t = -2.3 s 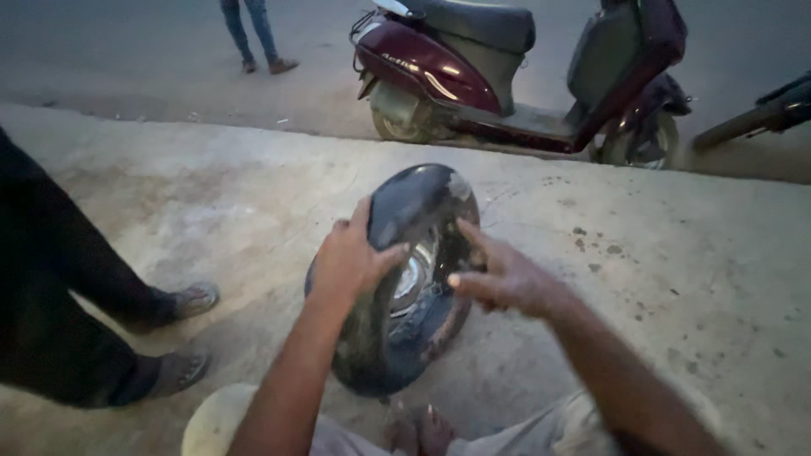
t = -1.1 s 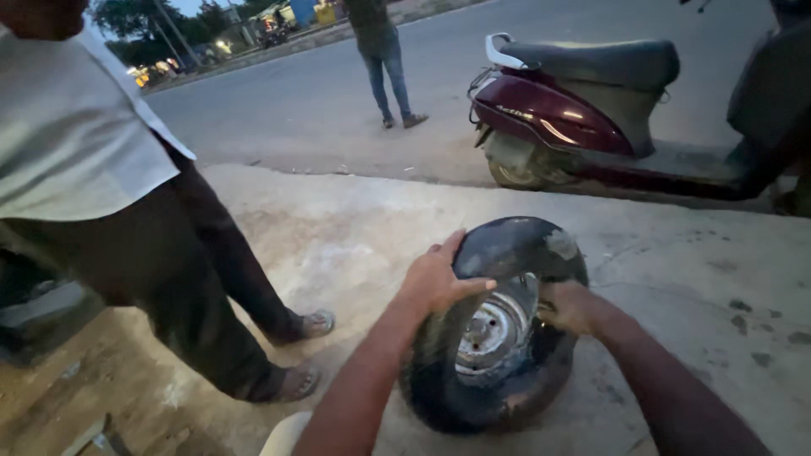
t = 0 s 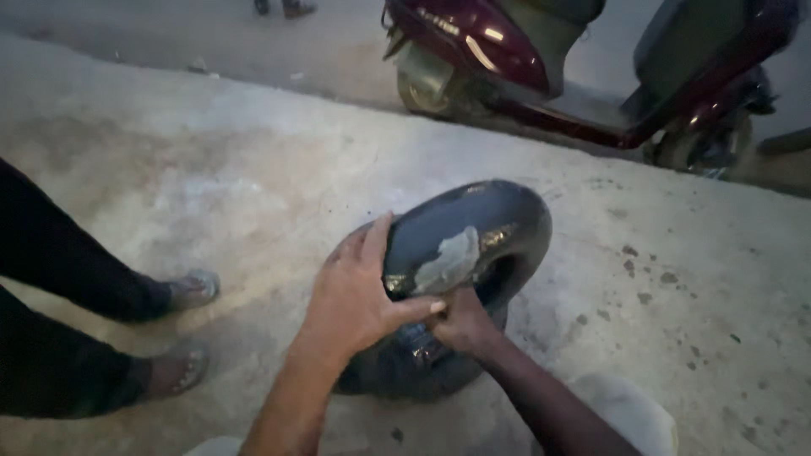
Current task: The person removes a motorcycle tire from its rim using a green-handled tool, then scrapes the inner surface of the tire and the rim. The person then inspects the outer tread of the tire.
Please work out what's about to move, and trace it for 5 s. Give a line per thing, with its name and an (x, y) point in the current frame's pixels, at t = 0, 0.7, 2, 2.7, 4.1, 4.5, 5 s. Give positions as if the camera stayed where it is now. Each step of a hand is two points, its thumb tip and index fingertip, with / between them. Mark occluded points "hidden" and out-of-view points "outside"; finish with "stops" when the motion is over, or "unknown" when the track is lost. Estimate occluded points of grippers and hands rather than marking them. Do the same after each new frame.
black rubber inner tube: (450, 272) (429, 246) (431, 241) (424, 246) stops
left hand: (438, 305)/(384, 208) (391, 255)/(361, 212) (392, 261)/(357, 210) (385, 264)/(347, 209) (387, 264)/(345, 211) (395, 265)/(347, 209) (395, 265)/(345, 210)
right hand: (418, 310)/(413, 283) (432, 307)/(415, 287) (428, 307)/(414, 290) (429, 308)/(421, 293) (432, 292)/(419, 307) (428, 300)/(422, 303) (428, 299)/(419, 300)

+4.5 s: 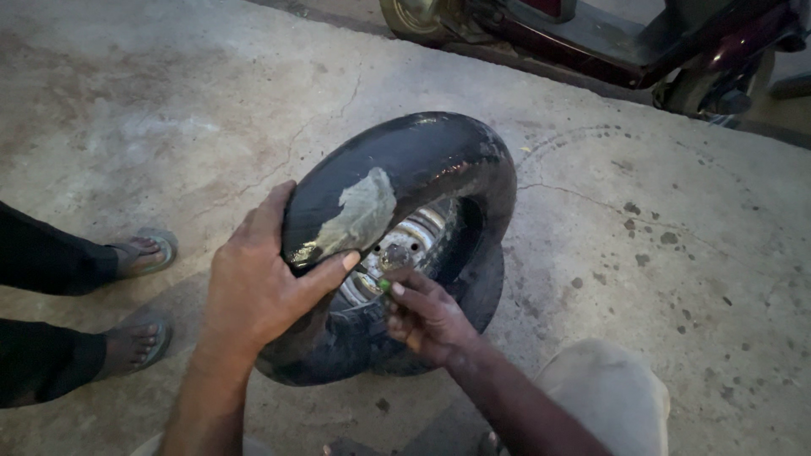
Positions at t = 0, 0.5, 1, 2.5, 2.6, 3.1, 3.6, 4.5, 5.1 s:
small green-handled tool: (384, 285) (383, 287) (386, 289) (389, 285) (387, 284) (388, 282) (399, 293) (400, 302) (393, 290)
right hand: (397, 287)/(390, 287) (396, 284)/(386, 283) (394, 280)/(380, 294) (405, 277)/(393, 284) (404, 280)/(392, 279) (405, 278)/(395, 282) (401, 286)/(390, 283) (398, 289)/(382, 288) (387, 301)/(384, 280)

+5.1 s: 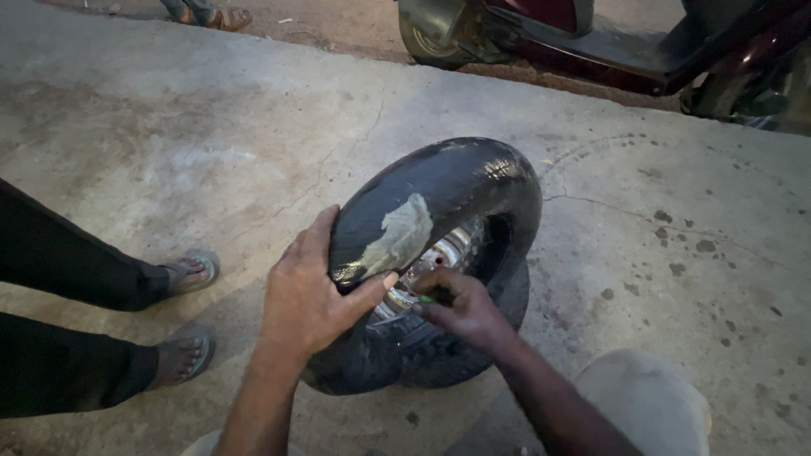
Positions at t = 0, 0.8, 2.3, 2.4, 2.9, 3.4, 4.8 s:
black rubber inner tube: (424, 251) (427, 249) (470, 264) (472, 261) (471, 281) (451, 289) (463, 291)
small green-handled tool: (423, 299) (411, 295) (459, 308) (454, 308) (457, 334) hidden hidden
left hand: (390, 278)/(328, 207) (392, 280)/(331, 209) (450, 350)/(391, 234) (464, 338)/(400, 213) (512, 321)/(445, 189) (379, 308)/(363, 279) (377, 388)/(329, 278)
right hand: (418, 310)/(414, 289) (414, 300)/(408, 291) (490, 264)/(480, 245) (479, 287)/(477, 257) (461, 288)/(435, 297) (452, 316)/(435, 302) (459, 287)/(434, 270)

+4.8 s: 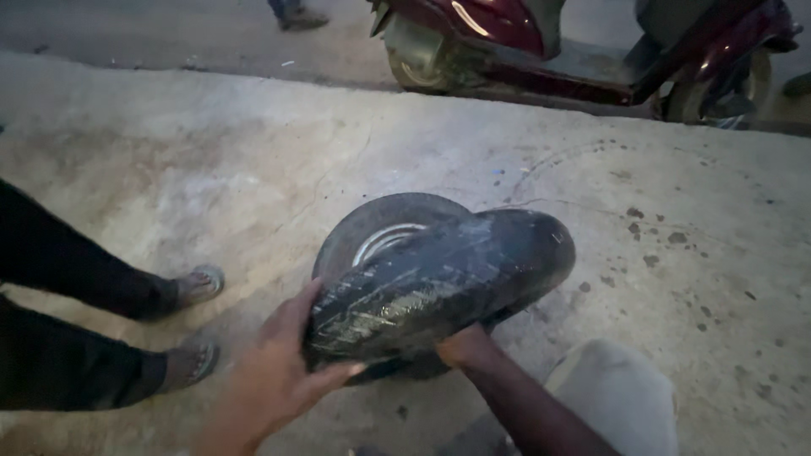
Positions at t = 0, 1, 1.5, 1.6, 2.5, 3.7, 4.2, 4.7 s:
black rubber inner tube: (437, 285) (421, 277) (439, 287) (438, 288) (412, 275) (406, 321) (376, 300) (389, 266)
small green-handled tool: hidden (421, 335) hidden hidden hidden hidden (524, 270) hidden
left hand: (356, 364)/(315, 271) (330, 341)/(294, 296) (442, 341)/(388, 254) (444, 335)/(389, 252) (328, 278)/(317, 258) (339, 314)/(387, 309) (308, 256)/(333, 240) (371, 248)/(378, 240)
right hand: (438, 285)/(417, 271) (416, 286)/(401, 272) (402, 323)/(398, 295) (405, 333)/(399, 305) (429, 307)/(423, 316) (487, 234)/(489, 223) (528, 226)/(519, 221) (536, 225)/(535, 215)

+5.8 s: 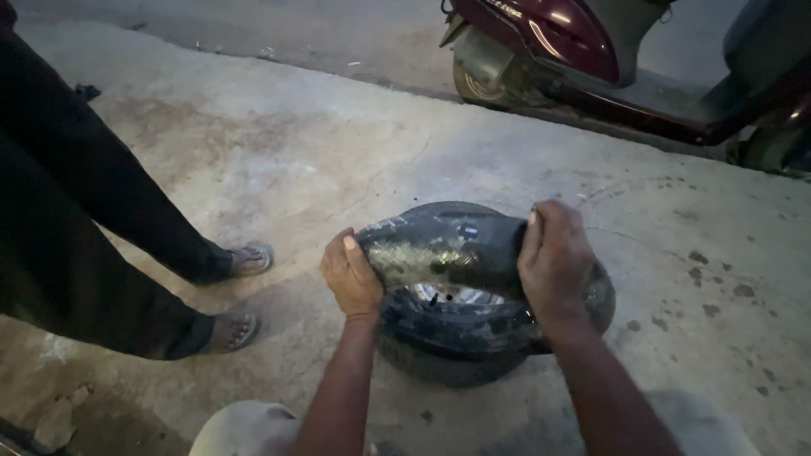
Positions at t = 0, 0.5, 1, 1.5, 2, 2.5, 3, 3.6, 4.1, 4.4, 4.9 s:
black rubber inner tube: (475, 272) (446, 298) (454, 293) (455, 288) (455, 288) (452, 285) (447, 289) (445, 291) (443, 297) stops
left hand: (350, 243)/(350, 232) (341, 255)/(341, 257) (404, 252)/(378, 240) (395, 251)/(378, 239) (406, 255)/(383, 240) (409, 257)/(385, 239) (402, 264)/(378, 246) (401, 267)/(378, 249) stops
right hand: (534, 216)/(538, 208) (460, 306)/(459, 293) (479, 291)/(480, 286) (500, 250)/(503, 252) (500, 258)/(504, 257) (506, 261)/(507, 262) (493, 265)/(495, 264) (489, 270)/(493, 265) stops

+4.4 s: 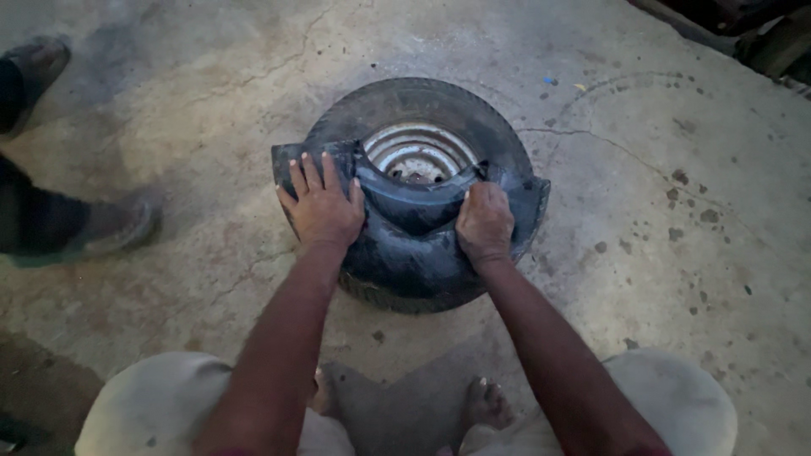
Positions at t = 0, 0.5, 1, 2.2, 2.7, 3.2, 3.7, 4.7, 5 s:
black rubber inner tube: (411, 231) (410, 231) (412, 235) (411, 232) (410, 231) (411, 230) (410, 229) (421, 220) (426, 223)
left hand: (357, 183)/(323, 153) (357, 187)/(322, 156) (356, 189)/(323, 160) (356, 188)/(323, 158) (356, 187)/(323, 158) (356, 187)/(322, 157) (357, 187)/(323, 157) (362, 180)/(327, 150) (310, 181)/(300, 196)

